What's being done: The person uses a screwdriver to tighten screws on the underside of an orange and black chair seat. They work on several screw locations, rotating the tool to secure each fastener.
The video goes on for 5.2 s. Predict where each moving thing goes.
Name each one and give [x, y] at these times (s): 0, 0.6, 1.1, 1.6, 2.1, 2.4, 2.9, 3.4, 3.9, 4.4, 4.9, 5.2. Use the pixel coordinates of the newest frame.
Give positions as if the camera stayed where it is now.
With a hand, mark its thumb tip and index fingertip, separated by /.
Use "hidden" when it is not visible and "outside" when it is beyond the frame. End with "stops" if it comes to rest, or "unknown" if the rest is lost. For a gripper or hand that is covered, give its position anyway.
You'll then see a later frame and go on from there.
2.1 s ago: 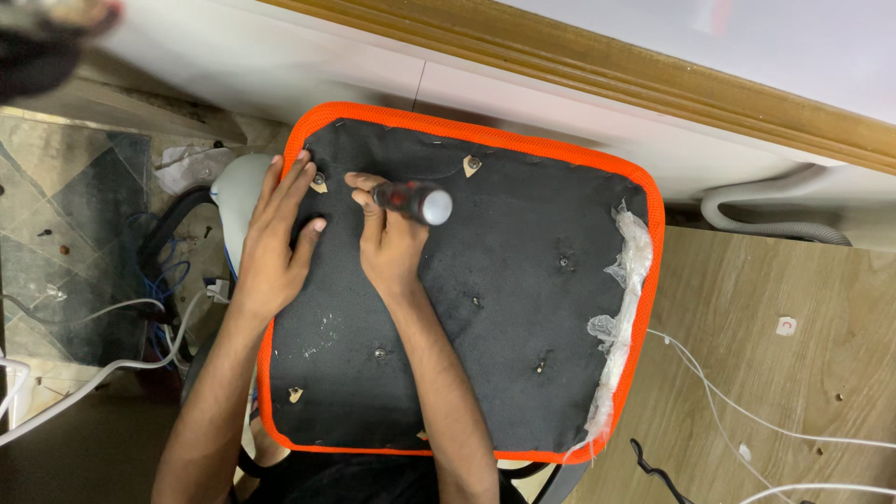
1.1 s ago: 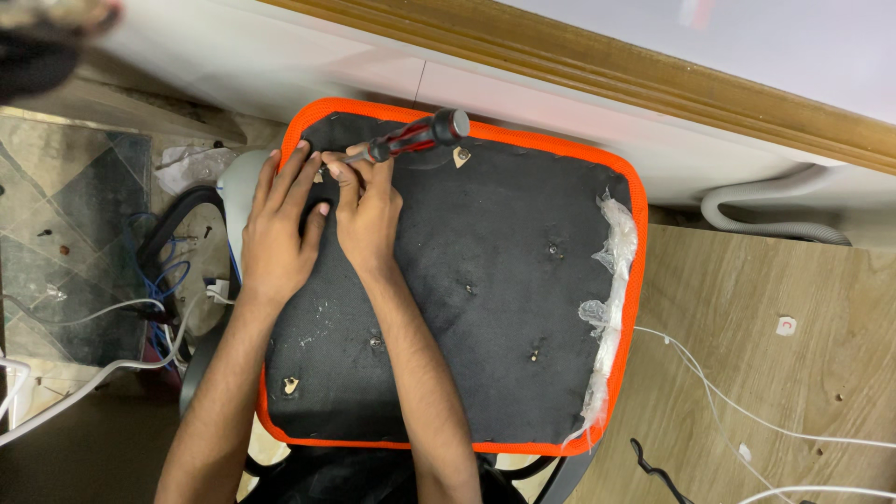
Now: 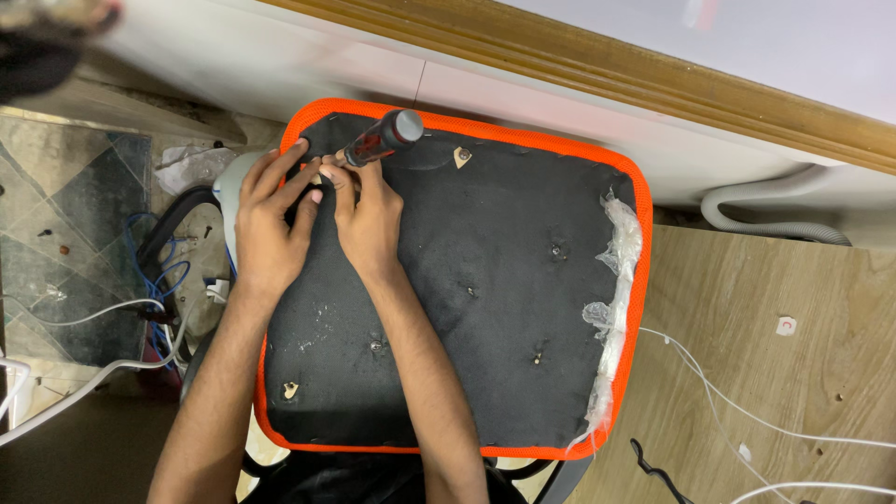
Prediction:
red and black screwdriver: [370, 146] [412, 153] [401, 183] [412, 190] [417, 209] [392, 216] [403, 213] [442, 198] [431, 192] [418, 196] [420, 198] [415, 184]
orange and black chair seat: [448, 287] [454, 292] [457, 295] [462, 297] stops
small metal screw: hidden hidden hidden [336, 185] [339, 187] [325, 186] [311, 187] [300, 190] [320, 194] [322, 201] [325, 201] [318, 198]
left hand: [319, 197]/[319, 160] [319, 192]/[320, 165] [322, 191]/[318, 172] [333, 193]/[331, 164] [333, 192]/[331, 170] [320, 195]/[317, 172] [310, 195]/[309, 173] [302, 193]/[299, 179] [311, 197]/[317, 183] [318, 208]/[314, 192] [319, 207]/[319, 190] [319, 204]/[307, 178]
right hand: [332, 165]/[340, 155] [341, 174]/[353, 161] [343, 185]/[348, 176] [351, 184]/[355, 182] [355, 190]/[360, 185] [343, 195]/[350, 185] [348, 194]/[353, 184] [367, 189]/[373, 184] [364, 189]/[367, 184] [352, 194]/[354, 188] [354, 195]/[356, 188] [347, 188]/[351, 177]

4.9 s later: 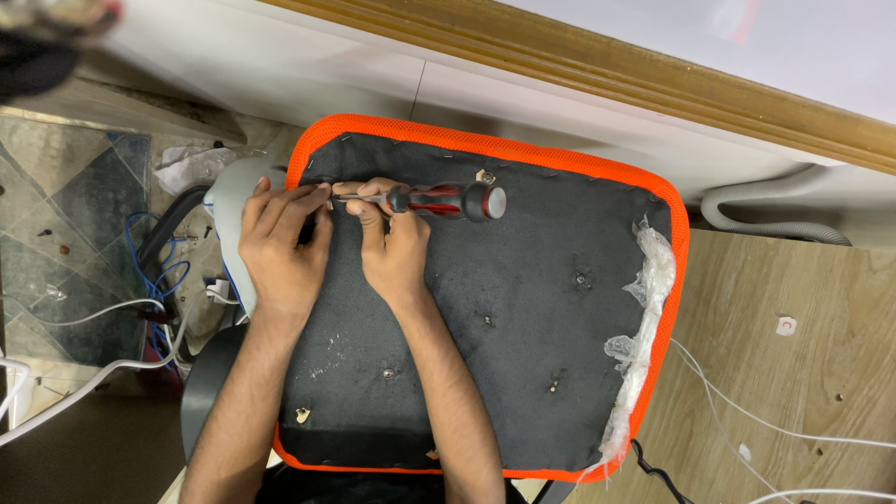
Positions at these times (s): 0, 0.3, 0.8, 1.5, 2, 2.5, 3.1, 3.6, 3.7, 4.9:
red and black screwdriver: [426, 200] [421, 187] [348, 186] [363, 163] [293, 145] [327, 231] [312, 203] [331, 190] [311, 188] [266, 204]
left hand: [324, 209]/[324, 192] [323, 206]/[312, 179] [322, 206]/[272, 145] [322, 206]/[307, 163] [319, 207]/[308, 183] [322, 204]/[315, 185] [316, 206]/[305, 199] [315, 204]/[310, 195] [314, 205]/[307, 195] [310, 209]/[302, 197]
right hand: [359, 197]/[362, 190] [353, 190]/[357, 179] [332, 197]/[333, 185] [329, 198]/[337, 180] [310, 199]/[322, 179] [316, 206]/[328, 191] [317, 203]/[330, 191] [314, 200]/[305, 169] [315, 200]/[302, 168] [309, 203]/[304, 182]

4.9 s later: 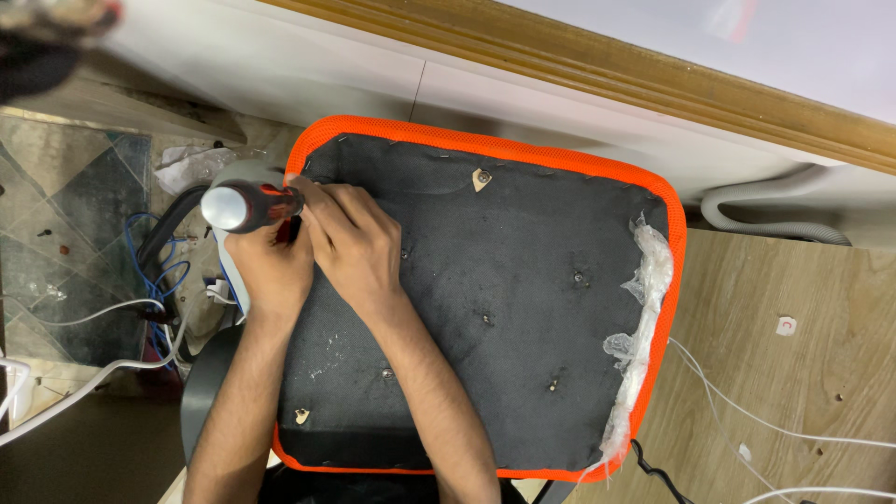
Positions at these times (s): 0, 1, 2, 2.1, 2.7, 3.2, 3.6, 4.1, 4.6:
red and black screwdriver: [263, 204] [356, 206] [343, 197] [341, 197] [338, 185] [304, 204] [249, 202] [347, 198] [296, 215]
right hand: [306, 203]/[301, 182] [327, 203]/[313, 187] [319, 201]/[310, 185] [319, 201]/[311, 187] [311, 200]/[309, 186] [327, 204]/[308, 193] [314, 204]/[300, 188] [307, 199]/[316, 187] [323, 203]/[306, 190]

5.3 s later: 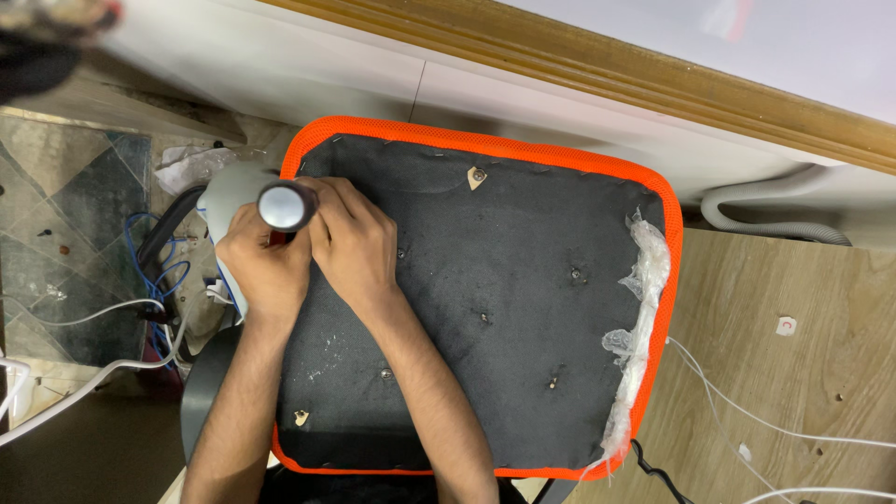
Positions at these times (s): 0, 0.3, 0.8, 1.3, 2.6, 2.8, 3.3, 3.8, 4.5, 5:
red and black screwdriver: [290, 204] [334, 200] [346, 198] [365, 188] [333, 200] [305, 214] [311, 231] [363, 183] [263, 213] [310, 180]
left hand: [304, 210]/[292, 203] [310, 210]/[301, 200] [311, 211]/[302, 195] [311, 209]/[302, 196] [305, 214]/[293, 198] [306, 212]/[277, 180] [306, 209]/[273, 175] [307, 213]/[277, 178] [305, 208]/[283, 181] [307, 214]/[276, 172]

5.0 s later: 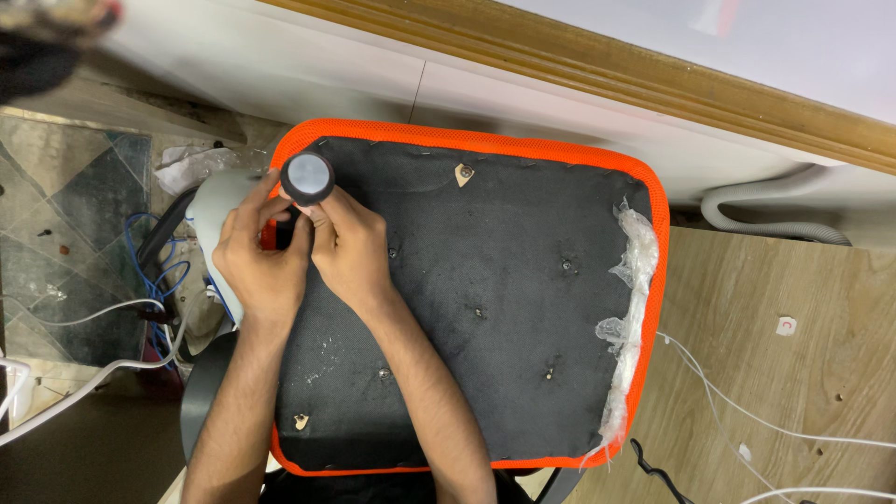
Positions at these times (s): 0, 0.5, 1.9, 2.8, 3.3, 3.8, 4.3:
red and black screwdriver: [307, 181] [317, 183] [331, 152] [325, 220] [321, 188] [274, 225] [315, 208]
left hand: [305, 215]/[273, 174] [299, 213]/[289, 201] [293, 212]/[281, 196] [286, 215]/[270, 189] [286, 218]/[233, 165] [293, 215]/[253, 170] [305, 217]/[248, 165]
right hand: [305, 198]/[300, 192] [295, 199]/[303, 189] [303, 194]/[296, 172] [276, 213]/[294, 205] [304, 213]/[287, 197] [290, 212]/[293, 199] [307, 210]/[299, 197]

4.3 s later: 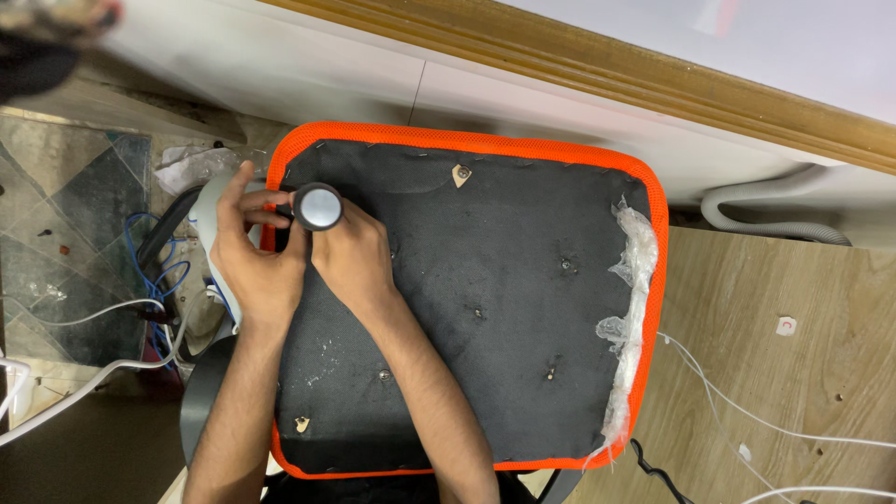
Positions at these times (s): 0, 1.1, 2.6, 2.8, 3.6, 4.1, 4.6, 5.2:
red and black screwdriver: [315, 207] [298, 187] [333, 175] [311, 200] [281, 155] [250, 183] [277, 202] [301, 181]
left hand: [305, 216]/[248, 164] [307, 214]/[276, 173] [305, 218]/[270, 165] [305, 221]/[269, 174] [295, 214]/[271, 171] [298, 218]/[276, 197] [296, 217]/[267, 177] [305, 216]/[242, 159]

